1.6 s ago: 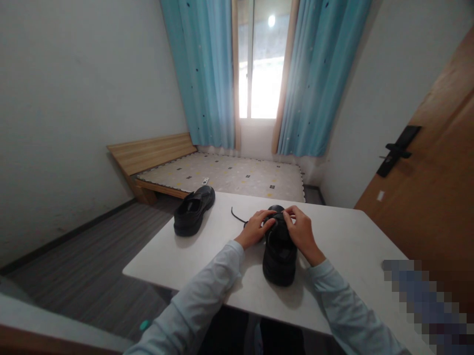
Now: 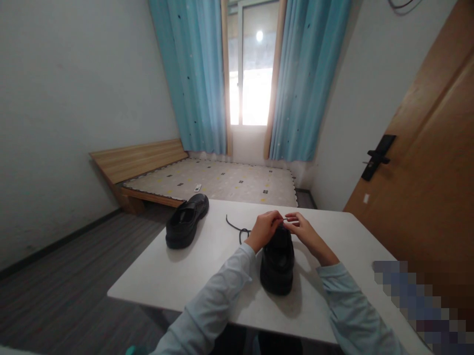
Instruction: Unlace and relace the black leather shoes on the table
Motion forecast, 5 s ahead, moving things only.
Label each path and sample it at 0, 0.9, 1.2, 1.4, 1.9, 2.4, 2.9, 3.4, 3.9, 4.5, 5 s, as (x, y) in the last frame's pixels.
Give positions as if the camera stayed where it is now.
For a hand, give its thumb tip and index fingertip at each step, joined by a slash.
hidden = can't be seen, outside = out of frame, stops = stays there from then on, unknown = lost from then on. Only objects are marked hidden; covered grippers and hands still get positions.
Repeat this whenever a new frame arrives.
black shoelace: (244, 233) (243, 234) (244, 234) (244, 235) (243, 234) (254, 239) (253, 239) (259, 231) (274, 223) stops
left hand: (282, 220)/(284, 222) (283, 226)/(285, 229) (283, 226)/(286, 228) (283, 226)/(286, 227) (271, 214)/(274, 215) (233, 216)/(229, 211) (226, 218)/(228, 218) (254, 206)/(253, 207) (276, 223)/(275, 220) (280, 228)/(281, 225) (273, 216)/(271, 218)
right hand: (284, 223)/(286, 218) (294, 225)/(288, 219) (290, 222)/(288, 220) (287, 225)/(289, 228) (290, 223)/(295, 226) (300, 212)/(303, 216) (318, 206)/(319, 210) (333, 207)/(333, 210) (286, 219)/(286, 222) (282, 220)/(283, 224) (293, 223)/(285, 215)

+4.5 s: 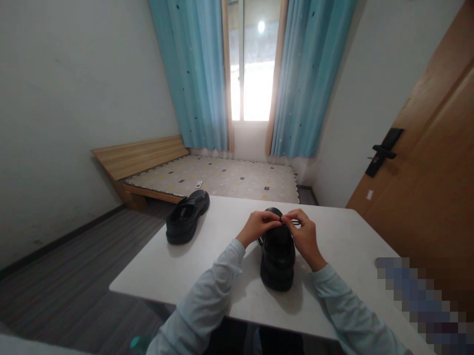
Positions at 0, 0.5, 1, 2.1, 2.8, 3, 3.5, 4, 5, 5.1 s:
black shoelace: (276, 221) (275, 220) (274, 221) (276, 218) (277, 219) (276, 219) (265, 226) (261, 227) (283, 191) (284, 188)
left hand: (282, 224)/(282, 222) (274, 212)/(272, 214) (267, 205)/(264, 208) (269, 207)/(264, 210) (268, 206)/(264, 210) (269, 207)/(264, 210) (268, 208)/(263, 211) (272, 208)/(266, 209) (289, 140)/(287, 142) (292, 136)/(290, 137)
right hand: (283, 216)/(285, 221) (294, 219)/(287, 212) (288, 226)/(292, 226) (298, 210)/(299, 210) (304, 213)/(299, 210) (296, 217)/(292, 214) (277, 228)/(278, 218) (276, 230)/(278, 223) (285, 242)/(279, 219) (286, 242)/(279, 218)

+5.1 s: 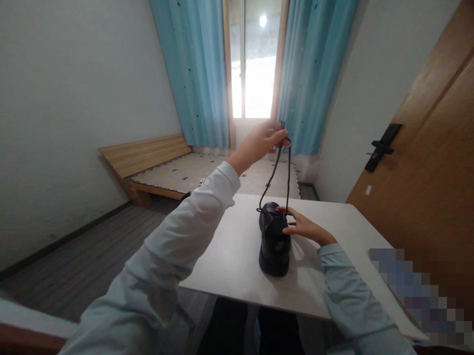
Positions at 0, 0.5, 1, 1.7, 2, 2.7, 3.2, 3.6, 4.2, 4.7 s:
black shoelace: (278, 179) (281, 167) (280, 159) (271, 169) (252, 192) (257, 213) (255, 216) stops
left hand: (285, 131)/(284, 132) (287, 110)/(287, 115) (286, 94)/(282, 101) (273, 114)/(274, 115) (257, 142)/(257, 142) (257, 195)/(255, 196) (261, 210)/(261, 210) (259, 215)/(262, 216) (263, 214)/(263, 214) (264, 214)/(262, 215)
right hand: (282, 231)/(276, 210) (283, 231)/(276, 210) (283, 232)/(276, 210) (282, 231)/(277, 209) (282, 230)/(278, 206) (284, 208)/(280, 212) (286, 204)/(284, 211) (280, 210)/(279, 205) (273, 218)/(267, 212) (273, 217)/(268, 215)

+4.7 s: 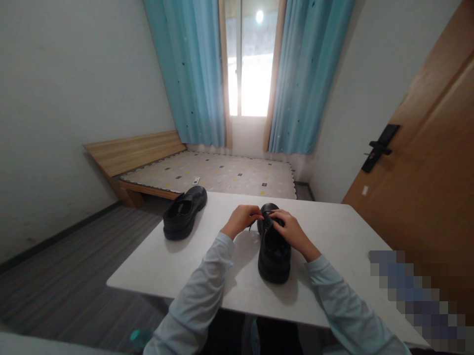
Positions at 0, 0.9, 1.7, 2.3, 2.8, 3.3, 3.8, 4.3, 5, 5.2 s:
black shoelace: (253, 223) (254, 225) (264, 214) (282, 209) (287, 210) (287, 212) (289, 214) (287, 214) (284, 217) (284, 217)
left hand: (262, 218)/(261, 218) (264, 217)/(263, 217) (252, 204)/(252, 203) (266, 213)/(266, 204) (266, 212)/(267, 208) (276, 228)/(278, 210) (273, 226)/(277, 213) (273, 226)/(280, 221) (275, 228)/(280, 222) (276, 228)/(281, 222)
right hand: (272, 221)/(267, 218) (272, 220)/(269, 220) (291, 204)/(291, 208) (320, 194)/(322, 197) (344, 191)/(347, 194) (354, 191)/(355, 192) (354, 191)/(358, 191) (306, 206)/(305, 205) (284, 221)/(286, 218) (283, 220)/(284, 218)

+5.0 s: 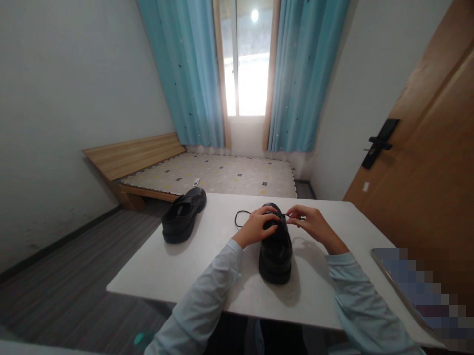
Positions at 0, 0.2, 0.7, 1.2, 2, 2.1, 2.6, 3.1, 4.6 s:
black shoelace: (285, 217) (285, 217) (284, 218) (287, 223) (286, 219) (286, 219) (265, 209) (253, 216) (258, 221)
left hand: (277, 228)/(282, 222) (278, 228)/(282, 222) (281, 228)/(281, 223) (280, 227)/(281, 223) (280, 224)/(280, 221) (280, 223)/(280, 221) (253, 196)/(255, 200) (243, 192)/(242, 196) (267, 214)/(265, 212)
right hand: (286, 220)/(287, 217) (284, 219)/(286, 218) (284, 217)/(285, 218) (287, 216)/(283, 219) (279, 231)/(278, 215) (279, 229)/(278, 208) (280, 230)/(278, 208) (281, 229)/(279, 209) (276, 227)/(276, 226)

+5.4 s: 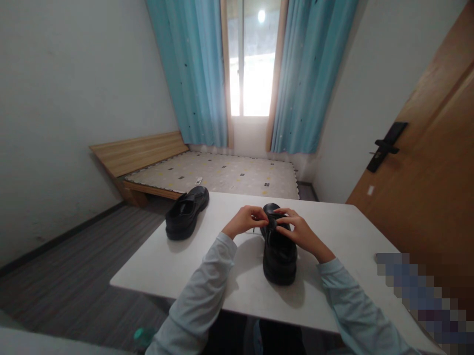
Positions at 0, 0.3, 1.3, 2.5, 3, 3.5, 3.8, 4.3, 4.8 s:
black shoelace: (258, 226) (258, 228) (271, 220) (283, 226) (283, 228) (284, 229) (285, 232) (278, 226) (277, 225)
left hand: (269, 224)/(267, 224) (271, 225)/(270, 224) (276, 236)/(274, 207) (275, 234)/(273, 212) (274, 234)/(273, 213) (274, 234)/(273, 213) (274, 228)/(272, 211) (252, 219)/(256, 218) (251, 227)/(254, 228)
right hand: (276, 227)/(273, 225) (276, 227)/(272, 226) (277, 224)/(277, 227) (302, 206)/(301, 211) (296, 214)/(294, 220) (296, 223)/(296, 227) (299, 231)/(295, 231) (293, 211)/(293, 209) (287, 212)/(288, 211)

